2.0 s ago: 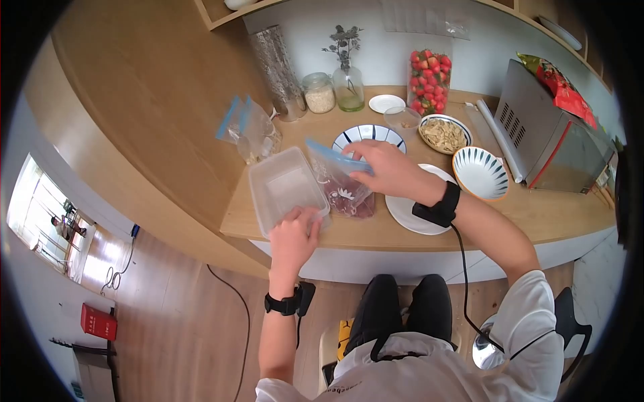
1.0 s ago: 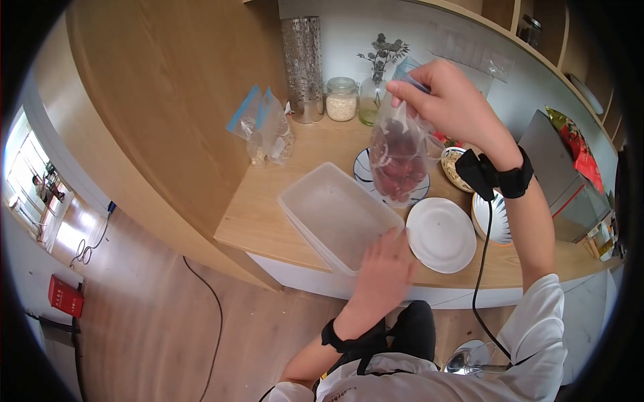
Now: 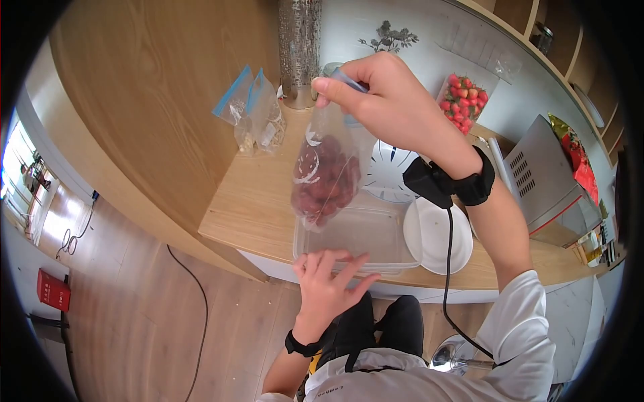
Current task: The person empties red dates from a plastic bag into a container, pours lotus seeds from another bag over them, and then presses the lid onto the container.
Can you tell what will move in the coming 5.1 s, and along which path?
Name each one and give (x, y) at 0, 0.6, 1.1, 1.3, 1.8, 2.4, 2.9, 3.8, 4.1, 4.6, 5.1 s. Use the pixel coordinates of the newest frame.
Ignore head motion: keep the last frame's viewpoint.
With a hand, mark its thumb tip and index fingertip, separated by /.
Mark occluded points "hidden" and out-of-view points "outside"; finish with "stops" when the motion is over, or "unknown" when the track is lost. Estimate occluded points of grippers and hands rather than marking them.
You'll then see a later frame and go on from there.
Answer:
clear zip bag for red dates: (327, 156) (275, 110) (285, 179) (303, 190) (329, 197) (371, 214) (383, 221) (376, 221) (372, 216) (330, 208) (215, 154)
bunch of red dates: (326, 181) (479, 237) (284, 189) (303, 193) (332, 196) (392, 214) (430, 230) (417, 247) (417, 251) (422, 264) (422, 264)
left hand: (368, 272)/(362, 259) (199, 179)/(263, 116) (222, 179)/(254, 155) (256, 187)/(268, 162) (322, 206)/(303, 158) (392, 235)/(382, 186) (402, 234)/(400, 195) (363, 220)/(348, 223) (347, 208)/(337, 218) (302, 185)/(306, 192) (153, 166)/(167, 160)
right hand: (321, 86)/(330, 104) outside/(286, 45) (323, 201)/(294, 159) (317, 220)/(295, 176) (351, 241)/(334, 215) (413, 237)/(398, 238) (434, 214)/(425, 204) (386, 181)/(382, 180) (377, 168)/(375, 168) (337, 143)/(334, 139) (378, 193)/(370, 167)

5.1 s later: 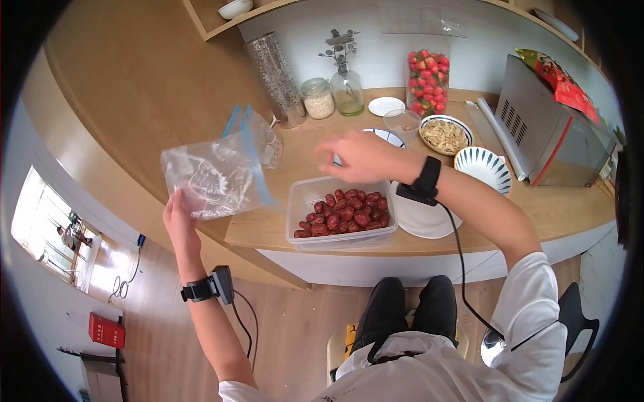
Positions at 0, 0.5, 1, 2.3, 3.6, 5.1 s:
clear zip bag for red dates: (216, 176) (261, 200) (261, 200) (261, 200) (253, 91) (286, 123)
bunch of red dates: (344, 214) (342, 217) (358, 215) (343, 213) (338, 212) (320, 216)
left hand: (177, 191)/(187, 187) (237, 222)/(203, 227) (344, 233)/(343, 215) (326, 227)/(323, 222) (228, 108)/(229, 110) (244, 149)/(229, 135)
right hand: (327, 173)/(321, 156) (365, 228)/(349, 207) (374, 219)/(356, 205) (367, 220)/(359, 213) (368, 199)/(359, 201) (345, 235)/(335, 229)

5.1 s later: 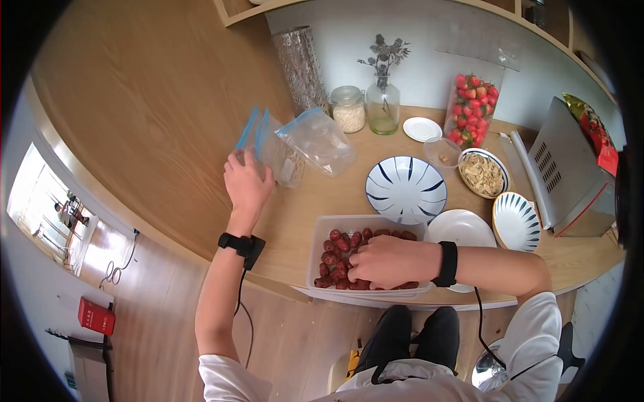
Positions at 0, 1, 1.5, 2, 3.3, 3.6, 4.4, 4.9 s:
clear zip bag for beige dried sticks: (279, 151) (328, 190) (386, 298) (376, 282) (322, 225) (277, 234) (315, 238) (359, 238)
bunch of red dates: (350, 260) (372, 275) stops
bunch of beige dried sticks: (288, 170) (332, 246) (389, 363) (397, 335) (359, 276) (299, 297) (299, 255) (357, 256)
left hand: (264, 166)/(247, 147) (235, 116)/(214, 93) (328, 245)/(297, 215) (350, 264)/(315, 248) (278, 259)/(340, 241) (257, 262)/(320, 218) (251, 222)/(266, 207) (324, 209)/(323, 198)
right hand: (377, 285)/(366, 277) (432, 254)/(438, 204) (436, 262)/(443, 239) (410, 253)/(422, 220) (323, 159)/(333, 139) (274, 176)/(289, 151) (384, 268)/(374, 258) (406, 261)/(396, 247)

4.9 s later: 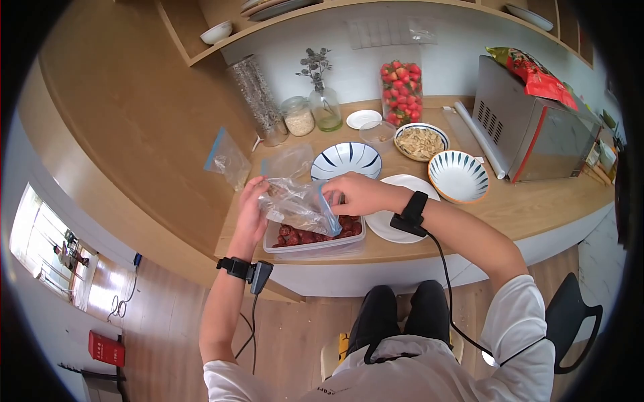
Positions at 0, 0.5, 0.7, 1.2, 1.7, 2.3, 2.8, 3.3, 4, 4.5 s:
clear zip bag for beige dried sticks: (299, 206) (308, 192) (296, 197) (274, 209) (265, 202) (239, 197) (254, 215) (254, 207) (247, 163) (262, 126)
bunch of beige dried sticks: (297, 218) (351, 220) (345, 220) (338, 232) (322, 227) (313, 232) (299, 232) (305, 227) (310, 222) (310, 222)
left hand: (265, 184)/(265, 177) (275, 172)/(273, 163) (263, 177)/(260, 168) (245, 183)/(242, 173) (244, 172)/(243, 158) (197, 189)/(195, 182) (225, 223)/(224, 214) (261, 229)/(252, 210) (233, 176)/(231, 171) (253, 146)/(250, 145)
right hand: (334, 214)/(325, 205) (339, 202)/(331, 186) (327, 207)/(320, 191) (313, 227)/(294, 221) (325, 229)/(301, 222) (321, 234)/(306, 227) (299, 234)/(286, 229) (328, 233)/(317, 225) (354, 226)/(348, 219) (341, 230)/(329, 228)

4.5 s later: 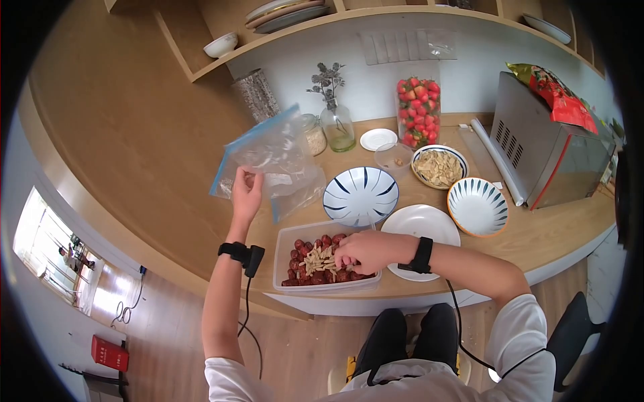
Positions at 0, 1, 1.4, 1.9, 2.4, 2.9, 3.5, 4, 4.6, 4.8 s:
clear zip bag for red dates: (299, 195) (299, 189) (297, 183) (276, 181) stops
clear zip bag for beige dried sticks: (270, 153) (297, 183) (290, 176) (274, 176) stops
clear zip bag for lotus seeds: (225, 181) (225, 181) (225, 181) (232, 172) (234, 180) (206, 175) (253, 204) (278, 242) (263, 267) (250, 254)
bunch of white lotus seeds: (246, 210) (246, 210) (246, 210) (247, 210) (247, 210) (253, 219) (271, 247) (295, 278) (284, 299) (272, 288)
left hand: (261, 174)/(257, 172) (290, 225)/(287, 189) (273, 198)/(286, 186) (248, 184)/(251, 173) (233, 193)/(224, 201) (193, 181)/(195, 184) (226, 200)/(226, 197) (249, 230)/(248, 228) (231, 249)/(231, 247) (219, 265)/(219, 245)
right hand: (355, 267)/(343, 265) (356, 268)/(342, 265) (354, 267)/(340, 265) (355, 266)/(343, 264) (356, 268)/(342, 265) (355, 268)/(342, 266) (300, 202)/(274, 163) (289, 215)/(271, 187) (247, 239)/(253, 219) (216, 214)/(228, 199)

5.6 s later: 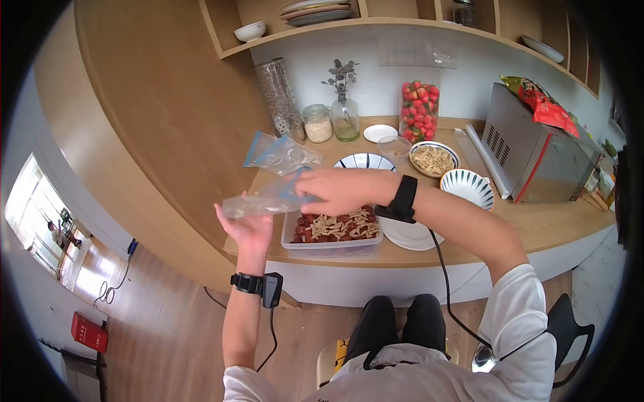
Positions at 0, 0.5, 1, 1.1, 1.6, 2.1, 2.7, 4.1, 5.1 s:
clear zip bag for lotus seeds: (266, 201) (283, 198) (298, 201) (300, 203) (318, 205) (300, 192) (299, 187) (260, 207) (270, 198)
bunch of white lotus seeds: (254, 210) (268, 200) (285, 203) (297, 208) (356, 230) (347, 231) stops
left hand: (214, 204)/(243, 189) (221, 203)/(256, 184) (270, 195)/(262, 177) (276, 196)/(264, 176) (301, 190)/(286, 187) (292, 178)/(276, 172) (294, 179)/(287, 169) (240, 212)/(238, 210) (284, 213)/(288, 185)
right hand: (305, 210)/(308, 198) (329, 202)/(309, 200) (331, 221)/(310, 205) (344, 226)/(323, 219) (367, 234)/(357, 228) (367, 235)/(343, 227) (362, 244)/(344, 228) (362, 246)/(343, 235) (356, 230)/(346, 224)

